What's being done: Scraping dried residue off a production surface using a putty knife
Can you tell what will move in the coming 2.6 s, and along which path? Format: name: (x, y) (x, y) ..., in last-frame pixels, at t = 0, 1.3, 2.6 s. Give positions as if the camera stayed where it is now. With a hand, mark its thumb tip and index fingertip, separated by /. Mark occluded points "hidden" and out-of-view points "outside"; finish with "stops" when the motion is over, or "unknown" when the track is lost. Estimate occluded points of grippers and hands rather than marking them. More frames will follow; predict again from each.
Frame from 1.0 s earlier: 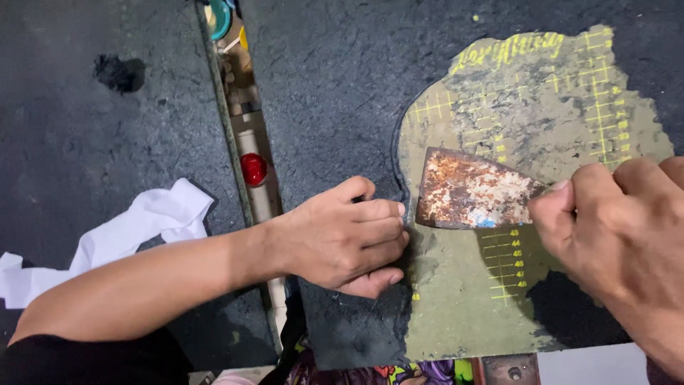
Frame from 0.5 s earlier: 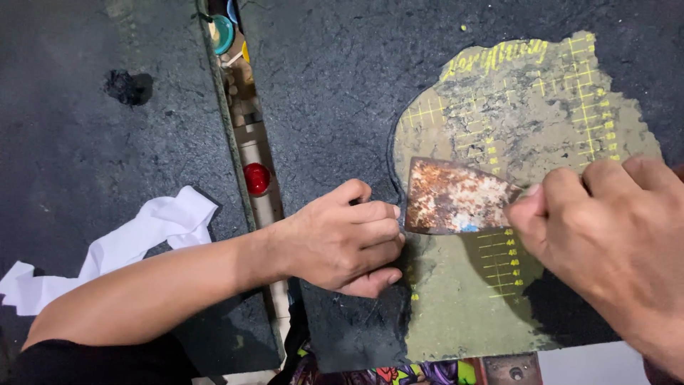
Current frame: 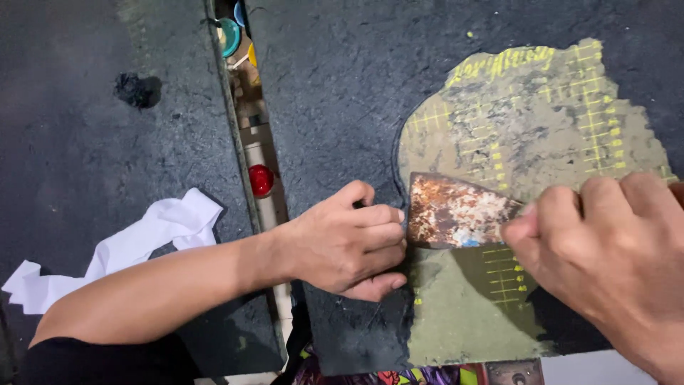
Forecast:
rusty putty knife: (470, 214) (532, 53) (514, 102)
left hand: (404, 279)/(391, 250) (401, 254)/(431, 205) (400, 230)/(393, 216)
right hand: (541, 203)/(571, 247) (586, 138)/(618, 83) (581, 126)/(583, 73)

